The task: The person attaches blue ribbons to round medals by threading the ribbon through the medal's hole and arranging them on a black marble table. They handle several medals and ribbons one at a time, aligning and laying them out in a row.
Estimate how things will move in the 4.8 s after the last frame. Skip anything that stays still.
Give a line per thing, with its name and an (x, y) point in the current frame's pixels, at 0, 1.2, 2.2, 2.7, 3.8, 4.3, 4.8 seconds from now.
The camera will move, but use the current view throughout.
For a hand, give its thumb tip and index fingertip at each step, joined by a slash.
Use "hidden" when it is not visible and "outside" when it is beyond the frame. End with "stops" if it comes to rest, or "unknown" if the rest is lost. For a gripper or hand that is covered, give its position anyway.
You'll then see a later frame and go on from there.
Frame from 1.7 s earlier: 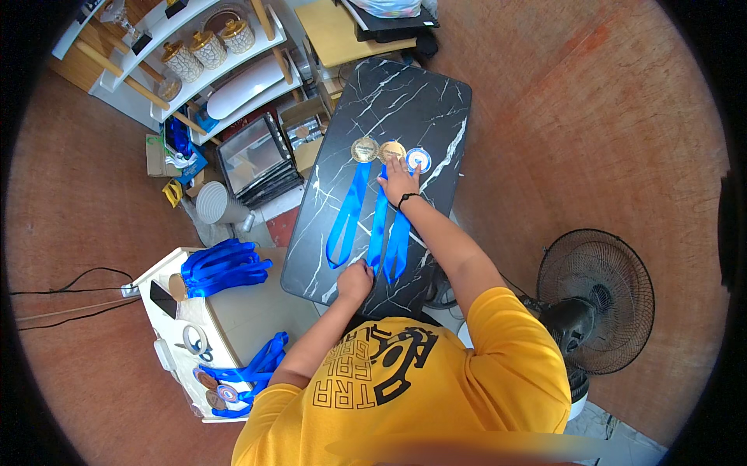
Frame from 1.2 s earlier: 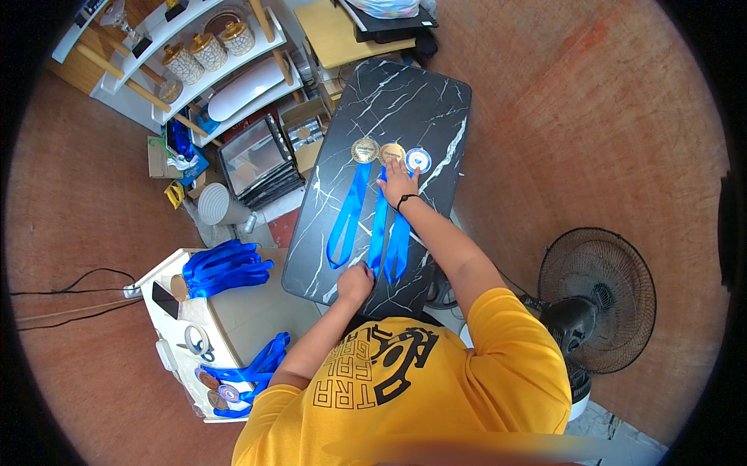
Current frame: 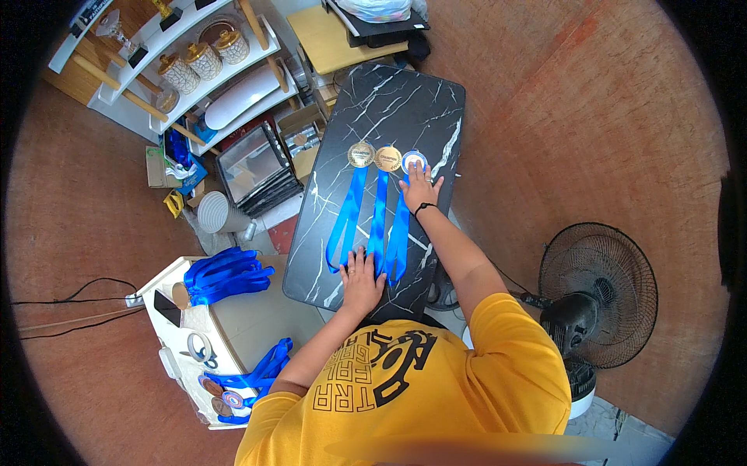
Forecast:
left hand: (383, 276)/(369, 254) (385, 285)/(376, 261) (359, 286)/(344, 264) (371, 232)/(372, 210) (380, 239)/(380, 212) unknown
right hand: (402, 183)/(413, 164) (401, 186)/(412, 163) (395, 266)/(398, 244) (379, 262)/(379, 242) (380, 185)/(386, 164) (383, 183)/(389, 162) (405, 185)/(415, 165)

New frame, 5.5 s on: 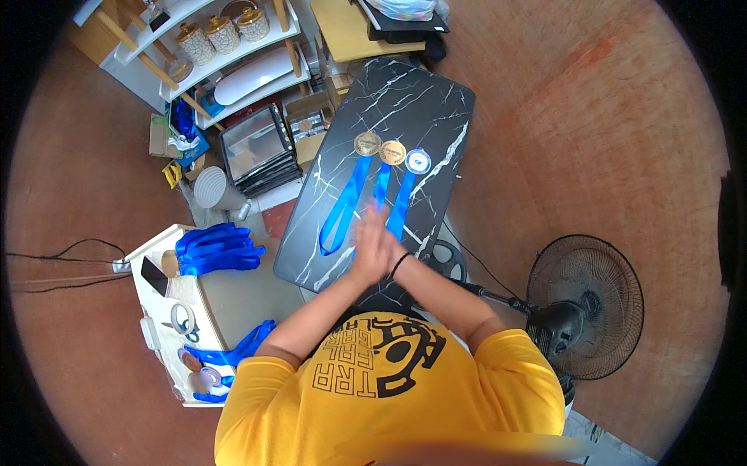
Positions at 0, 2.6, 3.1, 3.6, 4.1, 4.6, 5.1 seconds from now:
left hand: (386, 238)/(379, 212) (202, 360)/(185, 354) (181, 317)/(167, 307) (188, 285)/(175, 273) (323, 234)/(316, 204) unknown

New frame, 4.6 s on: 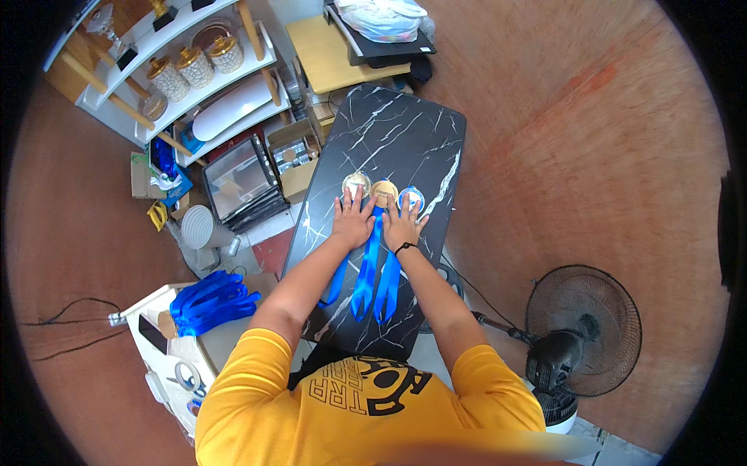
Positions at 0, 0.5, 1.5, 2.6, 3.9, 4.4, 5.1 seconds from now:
bronze-gold medal with blue ribbon: (356, 183) (358, 177) (372, 132) stops
gold medal with blue ribbon: (384, 193) (385, 185) (396, 141) stops
blue-and-white medal with blue ribbon: (411, 199) (415, 182) (421, 149) stops
blue-rimmed printed medal with blue ribbon: (167, 324) (167, 324) (167, 324) (167, 324) (167, 324) (172, 313) (182, 332)

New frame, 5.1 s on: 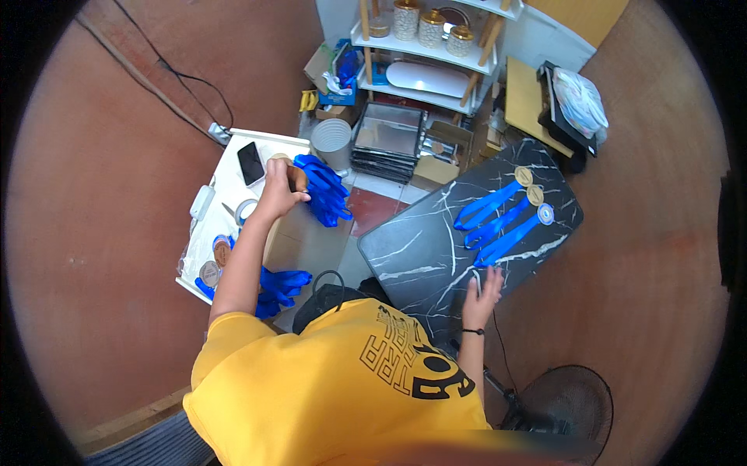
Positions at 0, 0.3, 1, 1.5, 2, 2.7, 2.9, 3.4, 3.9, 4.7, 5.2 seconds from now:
blue-rimmed printed medal with blue ribbon: (295, 178) (341, 195) (481, 250) (561, 239) (513, 198) (502, 178) (496, 170) stops
left hand: (304, 197)/(291, 163) (397, 237)/(414, 228) (463, 259)/(463, 264) (420, 258)/(418, 265) (425, 250)/(427, 257) (433, 239)/(434, 246) (428, 229)/(430, 237) (417, 229)/(416, 236) (411, 231)/(408, 238) (410, 239)/(409, 244) (405, 238)/(405, 243)
right hand: (474, 280)/(490, 267) (436, 258)/(419, 256) (499, 255)/(491, 255) (561, 252)/(568, 248) (512, 208)/(517, 205) (501, 190)/(505, 185) (497, 182)/(499, 177) (498, 180)/(501, 179) stops

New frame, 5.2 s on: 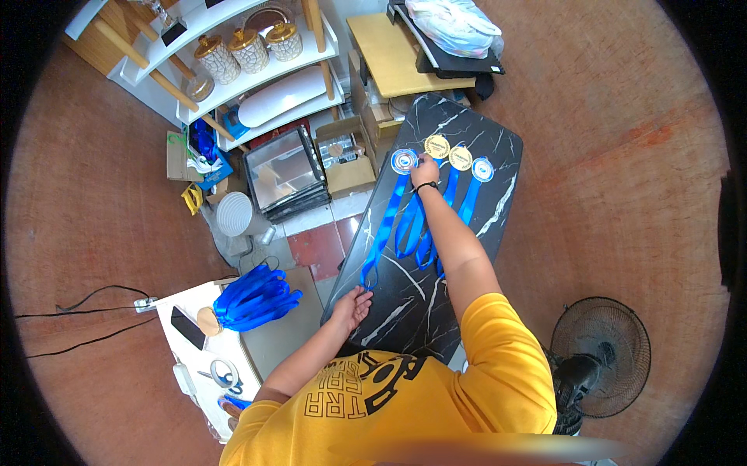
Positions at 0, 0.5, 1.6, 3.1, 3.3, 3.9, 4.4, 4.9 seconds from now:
blue-rimmed printed medal with blue ribbon: (404, 161) (404, 161) (395, 217) (405, 170) (405, 165) (403, 157) stops
left hand: (359, 287)/(363, 290) (380, 284)/(370, 271) (377, 194)/(387, 195) (375, 246)/(376, 249) (369, 253)/(370, 256) (368, 263)/(368, 265) (372, 264)/(370, 271) (371, 266)/(368, 274)
right hand: (411, 168)/(419, 158) (406, 169)/(420, 164) (397, 203)/(392, 196) (411, 170)/(416, 163) (411, 167)/(415, 160) (412, 162)/(415, 157) (409, 161)/(415, 157) (399, 167)/(412, 153)

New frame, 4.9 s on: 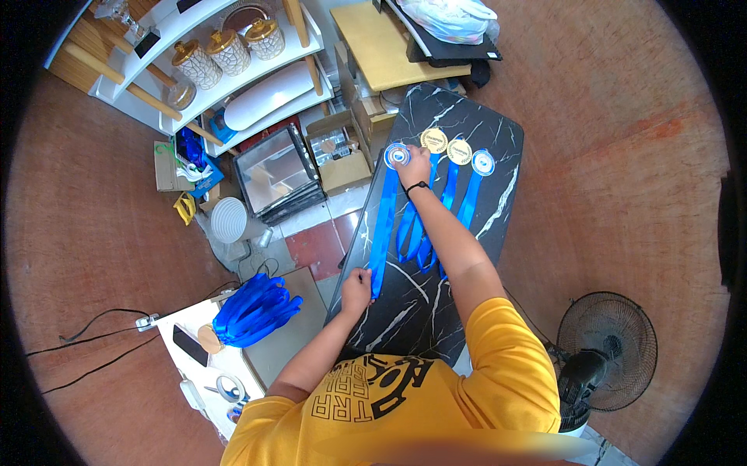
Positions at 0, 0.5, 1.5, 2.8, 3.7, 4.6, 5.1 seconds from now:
left hand: (371, 270)/(368, 278) (360, 268)/(359, 274) (408, 228)/(402, 204) (411, 216)/(392, 194) (407, 223)/(394, 198) (388, 246)/(374, 226) (370, 280)/(362, 267)
right hand: (394, 164)/(407, 148) (396, 162)/(415, 142) (392, 166)/(400, 137) (390, 164)/(404, 141) (390, 167)/(403, 148) (411, 204)/(414, 196) (387, 291)/(385, 274)

